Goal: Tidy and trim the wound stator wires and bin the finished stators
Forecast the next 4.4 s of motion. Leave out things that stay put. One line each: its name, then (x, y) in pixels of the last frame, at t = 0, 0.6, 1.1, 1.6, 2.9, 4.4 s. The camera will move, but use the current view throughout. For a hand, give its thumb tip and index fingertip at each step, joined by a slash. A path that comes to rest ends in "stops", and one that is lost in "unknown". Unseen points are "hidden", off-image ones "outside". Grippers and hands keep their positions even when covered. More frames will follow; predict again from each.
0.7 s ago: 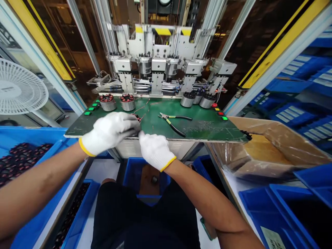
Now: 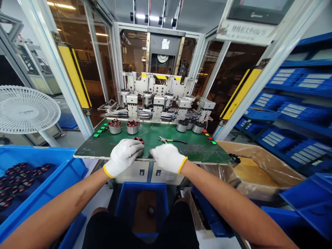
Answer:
left hand: (141, 149)/(143, 146) (142, 151)/(145, 146) (144, 147)/(146, 143) (141, 149)/(142, 135) (141, 153)/(143, 136) (151, 141)/(138, 133)
right hand: (157, 155)/(155, 156) (153, 139)/(155, 132) (149, 162)/(151, 161) (136, 155)/(134, 141) unknown

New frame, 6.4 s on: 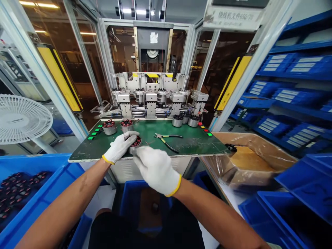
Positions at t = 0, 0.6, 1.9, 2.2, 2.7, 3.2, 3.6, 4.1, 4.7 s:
left hand: (135, 137)/(138, 135) (141, 147)/(141, 137) (143, 148)/(143, 137) (132, 136)/(131, 127) (138, 159)/(141, 160) (134, 148)/(139, 146) (146, 136)/(150, 136) (136, 152)/(140, 146) (140, 144)/(140, 144)
right hand: (135, 152)/(134, 147) (144, 157)/(145, 159) (149, 144)/(148, 143) (147, 144)/(146, 142) (148, 142)/(145, 140) (149, 148)/(148, 148) (143, 161)/(142, 158) (136, 161)/(139, 160) (140, 158)/(142, 159)

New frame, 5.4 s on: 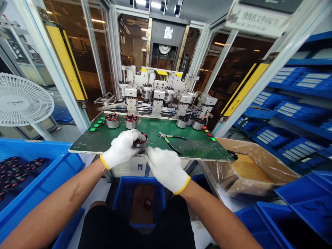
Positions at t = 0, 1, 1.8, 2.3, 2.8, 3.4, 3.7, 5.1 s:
left hand: (144, 145)/(143, 141) (143, 145)/(144, 130) (144, 148)/(145, 132) (143, 148)/(145, 132) (137, 149)/(145, 134) (136, 148)/(137, 126) (146, 147)/(143, 131) (142, 147)/(145, 133)
right hand: (145, 155)/(148, 153) (143, 147)/(142, 136) (146, 147)/(150, 146) (149, 146)/(148, 140) (142, 149)/(141, 155) (166, 162)/(161, 163) (152, 138)/(148, 137) (147, 135)/(142, 136)

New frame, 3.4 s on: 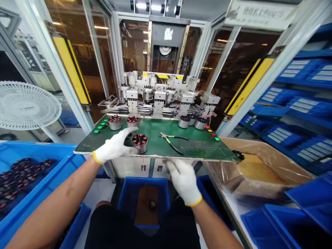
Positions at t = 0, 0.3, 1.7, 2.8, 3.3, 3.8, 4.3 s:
left hand: (137, 149)/(138, 128) (146, 149)/(144, 133) (143, 148)/(146, 135) (144, 143)/(147, 136) (141, 147)/(148, 143) (143, 147)/(148, 146) (140, 153)/(145, 153)
right hand: (166, 163)/(162, 164) (152, 140)/(148, 138) (147, 136)/(142, 138) (148, 150)/(147, 151) (147, 146)/(147, 146) (157, 146)/(154, 144) (154, 143)/(151, 142)

